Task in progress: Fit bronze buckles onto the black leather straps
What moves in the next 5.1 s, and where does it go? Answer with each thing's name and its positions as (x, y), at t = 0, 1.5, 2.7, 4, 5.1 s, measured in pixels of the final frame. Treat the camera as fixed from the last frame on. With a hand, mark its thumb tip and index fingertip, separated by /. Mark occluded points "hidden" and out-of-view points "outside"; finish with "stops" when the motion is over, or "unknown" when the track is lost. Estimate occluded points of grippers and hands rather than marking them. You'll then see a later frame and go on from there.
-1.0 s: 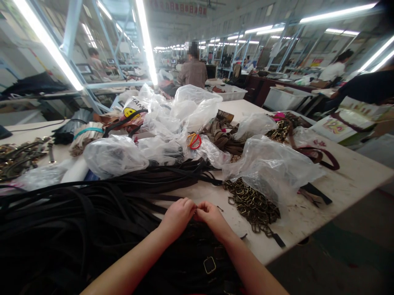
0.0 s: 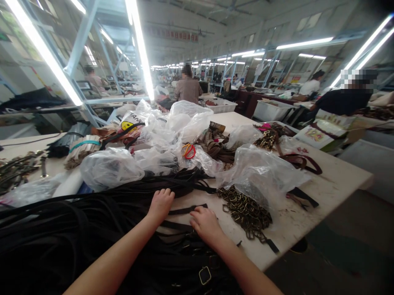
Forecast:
black leather strap: hidden (213, 234) (197, 209) (199, 224) (200, 221)
bronze buckle: hidden hidden (200, 218) (209, 221) (207, 226)
left hand: (170, 198)/(172, 199) (204, 236)/(206, 242) (197, 213)/(195, 220) (195, 228)/(193, 235) (201, 226)/(205, 225)
right hand: (193, 220)/(190, 214) (232, 221)/(230, 220) (202, 219)/(203, 224) (209, 215)/(208, 215) (201, 220)/(203, 223)

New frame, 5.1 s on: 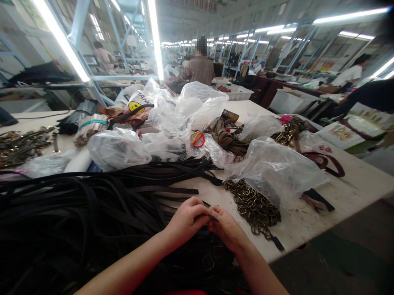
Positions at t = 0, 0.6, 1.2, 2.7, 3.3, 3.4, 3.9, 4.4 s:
black leather strap: (207, 212) (199, 209) (203, 213) hidden hidden hidden hidden hidden
bronze buckle: (214, 218) (203, 213) hidden hidden hidden hidden hidden hidden
left hand: (209, 218)/(213, 217) (198, 209)/(198, 208) (204, 220)/(203, 216) (166, 196)/(167, 197) (167, 202)/(165, 201) (163, 210)/(159, 209) (145, 206)/(145, 204) (161, 207)/(162, 202)
right hand: (209, 211)/(209, 214) (202, 208)/(202, 212) (206, 213)/(206, 210) (193, 231)/(191, 227) (174, 239)/(176, 235) stops

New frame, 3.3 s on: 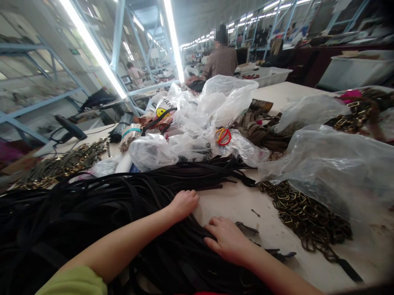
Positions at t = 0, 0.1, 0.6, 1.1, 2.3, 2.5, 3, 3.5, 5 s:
black leather strap: hidden hidden (193, 192) (197, 194) (233, 214) (243, 206) (234, 202) (246, 215) (233, 205)
left hand: (195, 200)/(194, 199) (192, 208)/(188, 207) (175, 203)/(176, 201) (190, 205)/(190, 200) (224, 219)/(223, 223) (229, 207)/(230, 205) (233, 203)/(234, 205) (238, 213)/(238, 221) (237, 217)/(233, 219)
right hand: (205, 239)/(206, 234) (206, 239)/(206, 234) (207, 240)/(204, 236) (207, 240)/(205, 234) (239, 207)/(229, 204) (236, 211)/(227, 216) (232, 226)/(227, 218) (269, 207)/(261, 200) (246, 231)/(241, 228)

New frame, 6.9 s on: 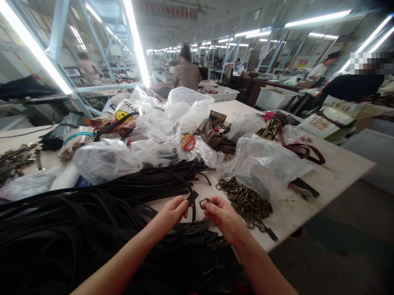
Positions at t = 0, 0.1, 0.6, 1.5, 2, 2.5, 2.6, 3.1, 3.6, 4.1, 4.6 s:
black leather strap: (191, 199) (194, 203) (200, 210) (195, 209) (193, 207) (193, 214) (195, 215) (183, 228) stops
bronze buckle: (204, 204) (205, 203) (206, 213) hidden hidden (197, 211) (202, 214) (200, 220) stops
left hand: (192, 202)/(193, 210) (193, 205)/(192, 213) (196, 212)/(200, 204) (191, 208)/(191, 208) (190, 207)/(191, 212) (198, 219)/(198, 210) (198, 220)/(198, 212) (183, 272)/(189, 252) (157, 216)/(162, 214) (135, 254)/(125, 251) (166, 201)/(167, 201)
right hand: (205, 205)/(206, 205) (207, 203)/(208, 203) (197, 214)/(197, 211) (191, 211)/(196, 212) (192, 208)/(195, 211) (200, 210)/(202, 208) (203, 211)/(206, 207) (226, 227)/(222, 223) (191, 247)/(187, 235) (187, 245)/(184, 230) (173, 268)/(167, 248)

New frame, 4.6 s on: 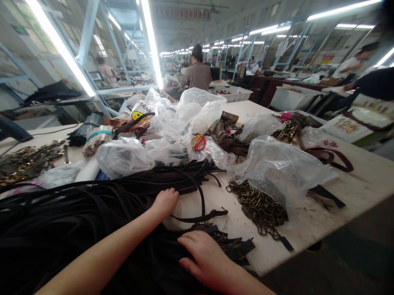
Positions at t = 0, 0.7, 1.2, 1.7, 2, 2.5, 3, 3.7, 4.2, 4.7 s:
black leather strap: (183, 191) (199, 205) (209, 214) (215, 212) (211, 203) (202, 197) (201, 195) (205, 207) (196, 200) (194, 201)
bronze buckle: hidden hidden hidden hidden (231, 198) (206, 206) (211, 198) (208, 209) (197, 205) (197, 205)
left hand: (176, 199)/(177, 199) (187, 207)/(187, 212) (200, 215)/(199, 217) (209, 212)/(205, 223) (208, 204)/(205, 211) (205, 202)/(201, 208) (200, 195)/(198, 201) (202, 207)/(206, 205) (192, 199)/(188, 205) (193, 205)/(190, 208)
right hand: (183, 263)/(177, 243) (211, 199)/(205, 205) (220, 213)/(216, 208) (242, 199)/(240, 201) (233, 201)/(233, 203) (209, 205)/(209, 209) (216, 197)/(215, 195) (202, 204)/(203, 204) (196, 202)/(198, 202) (197, 208)/(198, 205)

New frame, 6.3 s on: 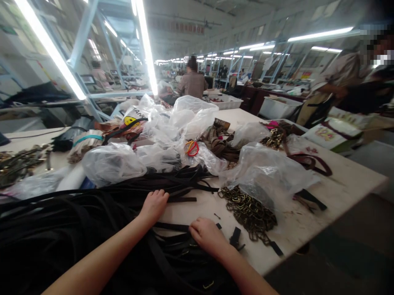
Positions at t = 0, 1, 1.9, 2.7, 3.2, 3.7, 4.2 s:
black leather strap: (179, 199) hidden (180, 200) (184, 195) (195, 197) (195, 201) (192, 205)
bronze buckle: hidden (220, 198) (192, 211) (203, 199) (203, 195) (202, 199) (201, 204)
right hand: (193, 227)/(193, 232) (222, 204)/(221, 203) (196, 208)/(195, 206) (204, 199)/(205, 194) (205, 198)/(207, 193) (202, 201)/(203, 199) (200, 203)/(199, 203)

